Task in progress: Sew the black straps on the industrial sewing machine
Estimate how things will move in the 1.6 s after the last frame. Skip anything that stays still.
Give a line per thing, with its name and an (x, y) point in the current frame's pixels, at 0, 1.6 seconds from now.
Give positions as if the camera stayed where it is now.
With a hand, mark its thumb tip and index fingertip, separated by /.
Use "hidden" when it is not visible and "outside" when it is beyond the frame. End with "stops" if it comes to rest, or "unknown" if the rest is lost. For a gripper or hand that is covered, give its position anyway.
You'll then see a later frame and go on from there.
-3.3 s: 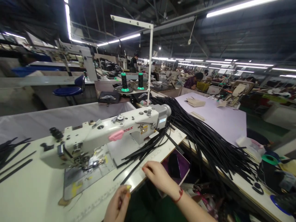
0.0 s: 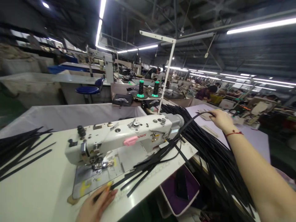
left hand: (114, 186)/(112, 183) (82, 169)/(84, 171)
right hand: (210, 118)/(207, 115) (96, 174)/(97, 173)

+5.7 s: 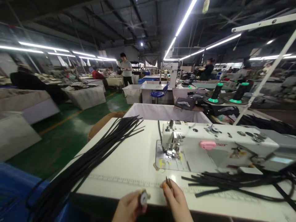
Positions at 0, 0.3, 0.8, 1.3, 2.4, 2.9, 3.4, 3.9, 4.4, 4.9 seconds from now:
pink thread snips: (169, 184) (184, 192) (182, 191) (185, 190) (180, 180) stops
metal bobbin case with bobbin: hidden (169, 190) (170, 187) (167, 187) (170, 199) (132, 184) (155, 199) (154, 206) (160, 192) outside
right hand: (165, 184)/(163, 189) (176, 192)/(169, 186) (173, 188)/(169, 183) (179, 184)/(177, 184) (183, 183)/(178, 191) unknown

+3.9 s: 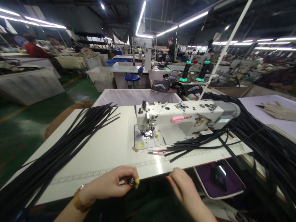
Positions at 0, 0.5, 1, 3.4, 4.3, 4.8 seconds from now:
metal bobbin case with bobbin: (132, 181) (139, 168) (161, 183) (181, 130) (175, 131) (176, 118)
small silver bobbin: hidden hidden hidden (196, 140) (188, 117) (185, 107)
left hand: (128, 187)/(138, 184) (141, 170)/(143, 164) (161, 182)/(159, 175) (184, 129)/(186, 129) (178, 133)/(175, 131) (179, 124)/(175, 121)

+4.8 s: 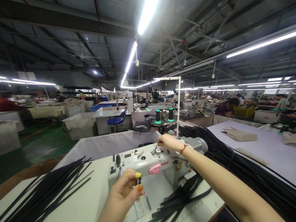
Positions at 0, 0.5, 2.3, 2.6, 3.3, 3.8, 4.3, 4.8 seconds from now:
metal bobbin case with bobbin: (139, 181) (147, 181) (157, 160) hidden hidden hidden hidden hidden
left hand: (140, 189)/(139, 183) (150, 178)/(152, 175) (159, 158)/(158, 159) (151, 163)/(151, 164) (151, 163)/(150, 167) stops
right hand: (160, 146)/(159, 148) (160, 150)/(160, 152) (165, 152)/(165, 155) (166, 146)/(165, 149) (165, 150)/(163, 153) (164, 148)/(162, 150) (160, 148)/(159, 151) (159, 150)/(158, 152)

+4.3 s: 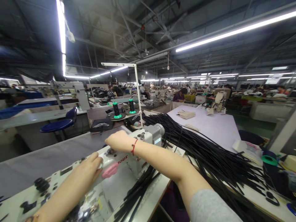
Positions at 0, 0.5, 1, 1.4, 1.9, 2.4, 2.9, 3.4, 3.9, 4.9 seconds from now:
pink thread snips: hidden hidden hidden outside outside outside outside (107, 194) (116, 157) outside
left hand: (100, 165)/(100, 170) (99, 165)/(101, 168) (98, 165)/(101, 168) (98, 165)/(101, 168) (98, 165)/(100, 168) (97, 166)/(100, 168) (97, 167)/(99, 168) (95, 166)/(97, 167) (101, 163)/(103, 163) outside
right hand: (114, 144)/(113, 147) (111, 147)/(111, 149) (116, 144)/(113, 146) (124, 137)/(121, 138) (132, 121)/(133, 122) unknown

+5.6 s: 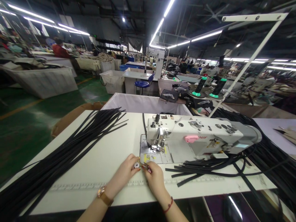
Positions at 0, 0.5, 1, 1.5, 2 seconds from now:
pink thread snips: (146, 166) (147, 169) (158, 175) (166, 183) (153, 189)
metal bobbin case with bobbin: (136, 165) (136, 165) (143, 171) (144, 188) (148, 200)
left hand: (139, 168)/(142, 163) (138, 167)/(138, 160) (146, 178)/(144, 166) (147, 190)/(148, 178) (150, 203)/(148, 195)
right hand: (146, 167)/(146, 171) (146, 168)/(146, 171) (153, 170)/(151, 173) (157, 173)/(156, 178) (149, 180)/(151, 188)

